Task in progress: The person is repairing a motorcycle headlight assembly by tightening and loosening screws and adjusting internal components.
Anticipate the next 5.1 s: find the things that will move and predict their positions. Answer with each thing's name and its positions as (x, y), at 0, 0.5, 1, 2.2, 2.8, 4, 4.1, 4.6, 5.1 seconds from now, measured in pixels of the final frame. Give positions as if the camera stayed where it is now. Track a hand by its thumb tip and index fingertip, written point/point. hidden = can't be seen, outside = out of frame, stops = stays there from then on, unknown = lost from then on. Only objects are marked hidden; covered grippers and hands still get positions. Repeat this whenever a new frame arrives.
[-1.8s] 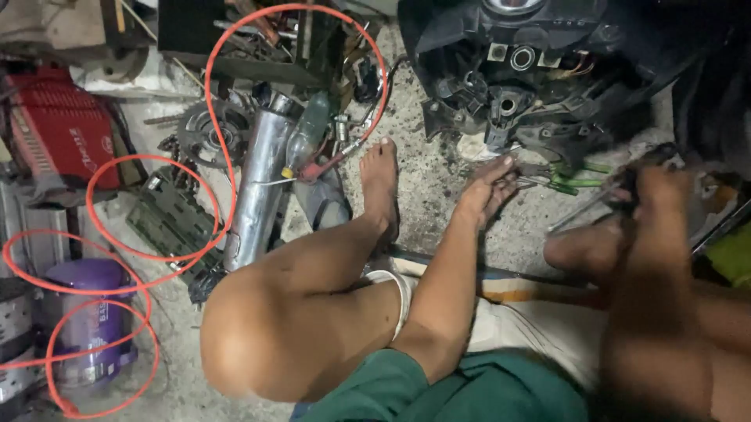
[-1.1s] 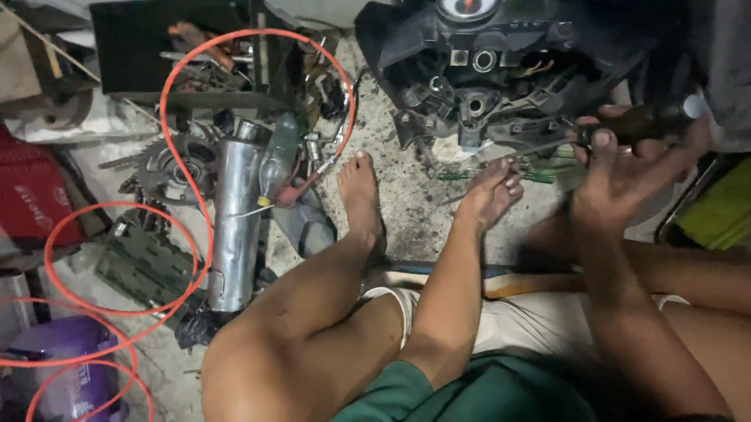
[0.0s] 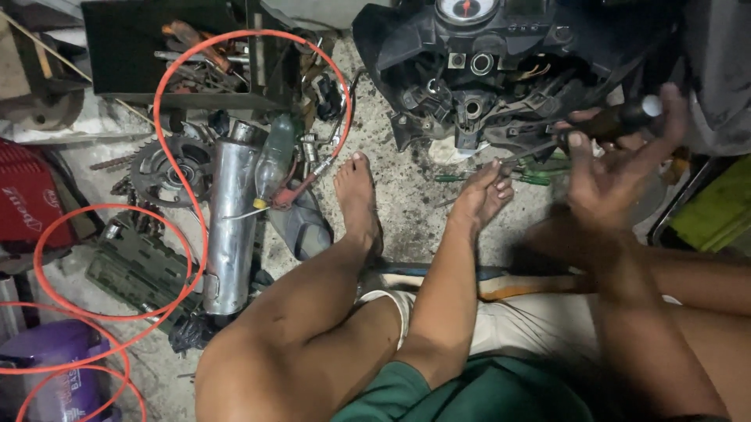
long screwdriver with dark handle: (575, 135) (567, 137) (559, 137) (561, 141) (555, 142) (566, 129) (566, 128) (553, 130) (561, 131)
left hand: (495, 163)/(498, 164) (503, 147)/(510, 149) (507, 138)/(511, 143) (509, 136)/(516, 141) (511, 138)/(523, 139) (507, 138)/(519, 142) (508, 138)/(519, 146) (509, 139)/(518, 149) (509, 141)/(516, 153)
right hand: (584, 136)/(671, 96) (590, 147)/(613, 105) (567, 147)/(580, 109) (553, 152)/(582, 130) (554, 152)/(576, 127) (575, 135)/(604, 110) (572, 135)/(600, 110) (570, 135)/(572, 99) (550, 140)/(610, 101)

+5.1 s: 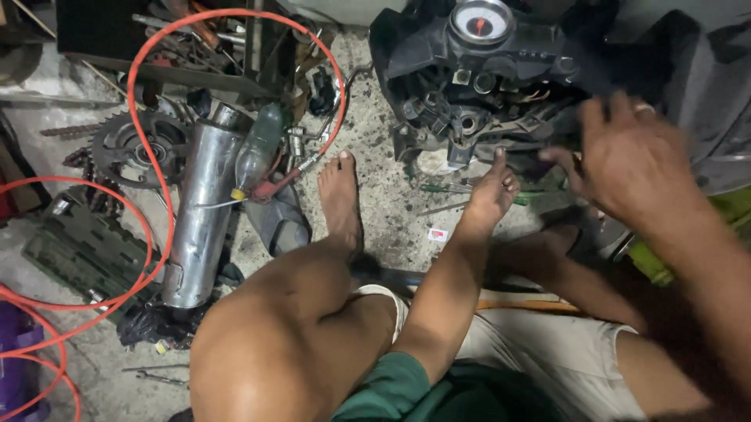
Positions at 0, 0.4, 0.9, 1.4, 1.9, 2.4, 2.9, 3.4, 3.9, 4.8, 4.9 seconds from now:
long screwdriver with dark handle: (560, 143) (554, 138) (557, 144) (551, 133) (550, 142) (557, 144) (560, 139) (559, 139) (555, 143) (581, 134) (581, 146)
black motorcycle headlight assembly with gauge: (498, 81) (496, 81) (501, 75) (496, 77) (497, 77) (500, 78) (502, 81) (498, 80) (500, 80) (509, 69) (509, 69)
left hand: (497, 152)/(502, 164) (494, 154)/(502, 165) (503, 153)/(503, 167) (502, 158)/(505, 166) (503, 157)/(507, 165) (505, 158)/(508, 166) (504, 159)/(508, 170) (504, 158)/(507, 165) (507, 155)/(509, 170) (479, 162)/(503, 169) (462, 163)/(474, 169)
right hand: (548, 150)/(607, 119) (593, 143)/(582, 125) (597, 144)/(606, 125) (591, 138)/(576, 115) (587, 140)/(578, 140) (591, 170)/(609, 161) (576, 141)/(599, 149) (578, 135)/(607, 144) (565, 146)/(586, 152) (592, 138)/(613, 152) (602, 157)/(593, 171)

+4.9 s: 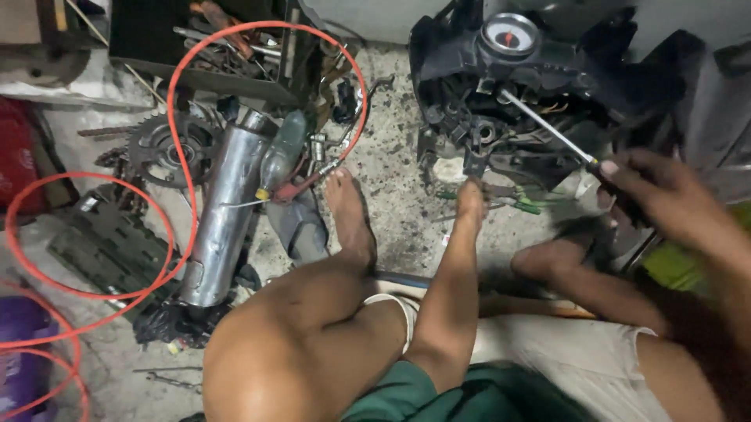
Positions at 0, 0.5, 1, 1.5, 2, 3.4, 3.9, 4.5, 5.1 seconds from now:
long screwdriver with dark handle: (590, 162) (552, 197) (582, 182) (556, 197) (560, 204) (566, 233) (568, 217) (556, 215) (546, 208)
left hand: (474, 180)/(485, 186) (515, 112)/(526, 133) (478, 143)/(478, 120) (465, 131)/(471, 121) (470, 135)/(476, 125) (478, 184)/(494, 164) (479, 174)/(492, 169) (475, 170)/(488, 164) (472, 164)/(482, 161)
right hand: (611, 172)/(603, 187) (559, 219)/(556, 197) (595, 210)/(588, 171) (572, 219)/(559, 189) (580, 226)/(562, 195) (583, 247)/(575, 235) (558, 259)/(590, 228) (551, 264)/(569, 225) (547, 258)/(563, 223)

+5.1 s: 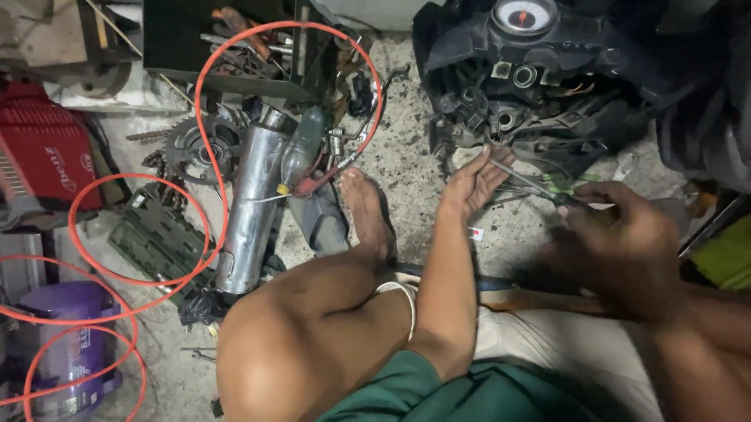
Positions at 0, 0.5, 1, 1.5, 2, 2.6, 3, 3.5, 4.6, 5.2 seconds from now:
long screwdriver with dark handle: (556, 198) (536, 181) (538, 182) (539, 180) (533, 180) (498, 163) (489, 152) (490, 150) (487, 134) (474, 114)
left hand: (486, 152)/(498, 148) (467, 155)/(478, 144) (470, 156)/(483, 150) (463, 149)/(475, 147) (471, 147)/(484, 135) (463, 142)/(471, 133) (470, 148)/(473, 142) (465, 146)/(467, 142) (467, 157)/(466, 150) (457, 139)/(445, 131)
right hand: (556, 251)/(574, 214) (557, 197)/(571, 173) (562, 208)/(583, 147) (569, 192)/(584, 176) (556, 207)/(557, 183) (521, 186)/(513, 165) (507, 172)/(502, 154) (514, 172)/(512, 153) (495, 141)/(508, 128) (509, 106)/(503, 107)

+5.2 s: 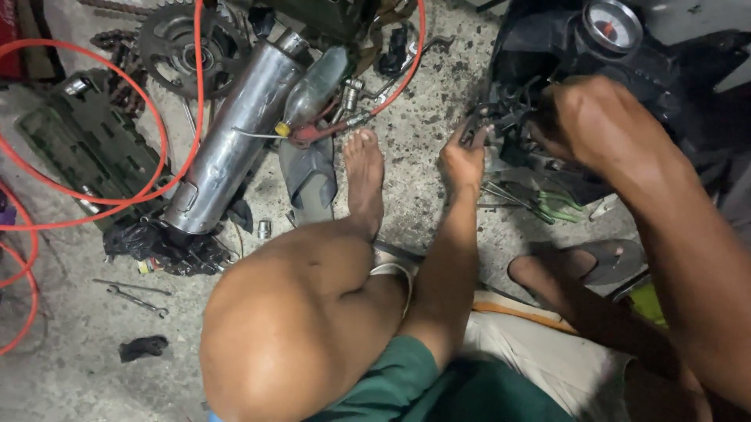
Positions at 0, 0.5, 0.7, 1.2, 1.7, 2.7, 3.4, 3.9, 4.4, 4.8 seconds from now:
long screwdriver with dark handle: (534, 114) (527, 108) (519, 108) (519, 104) (526, 103) (528, 102) (523, 104) (524, 103) (530, 102) (533, 100)
right hand: (575, 118)/(565, 116) (550, 123)/(550, 98) (539, 107)/(543, 104) (504, 84)/(549, 74) (544, 137)/(550, 69) (558, 126)/(537, 79) (568, 148)/(534, 88) (515, 96)/(565, 89) (562, 94)/(565, 84) (539, 105)/(574, 91)

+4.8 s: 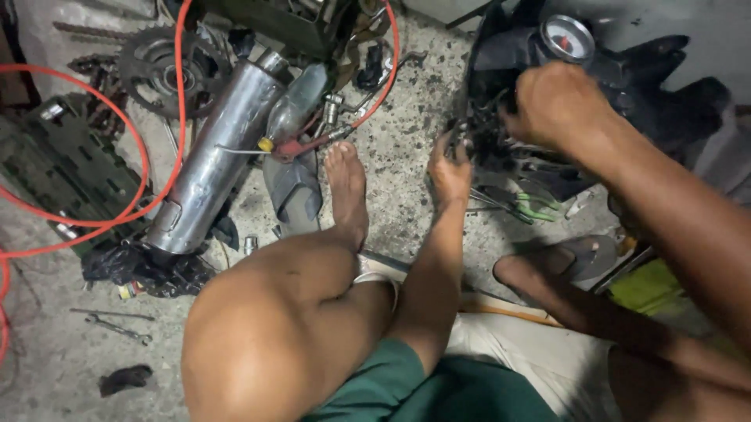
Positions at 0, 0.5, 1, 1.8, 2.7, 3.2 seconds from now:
long screwdriver with dark handle: (505, 109) (507, 111) (503, 119) (489, 119) (497, 131) hidden
right hand: (510, 113)/(542, 99) (522, 119)/(547, 114) (518, 128)/(550, 123) (533, 128)/(530, 117) (504, 147)/(527, 136) (513, 137)/(513, 133)

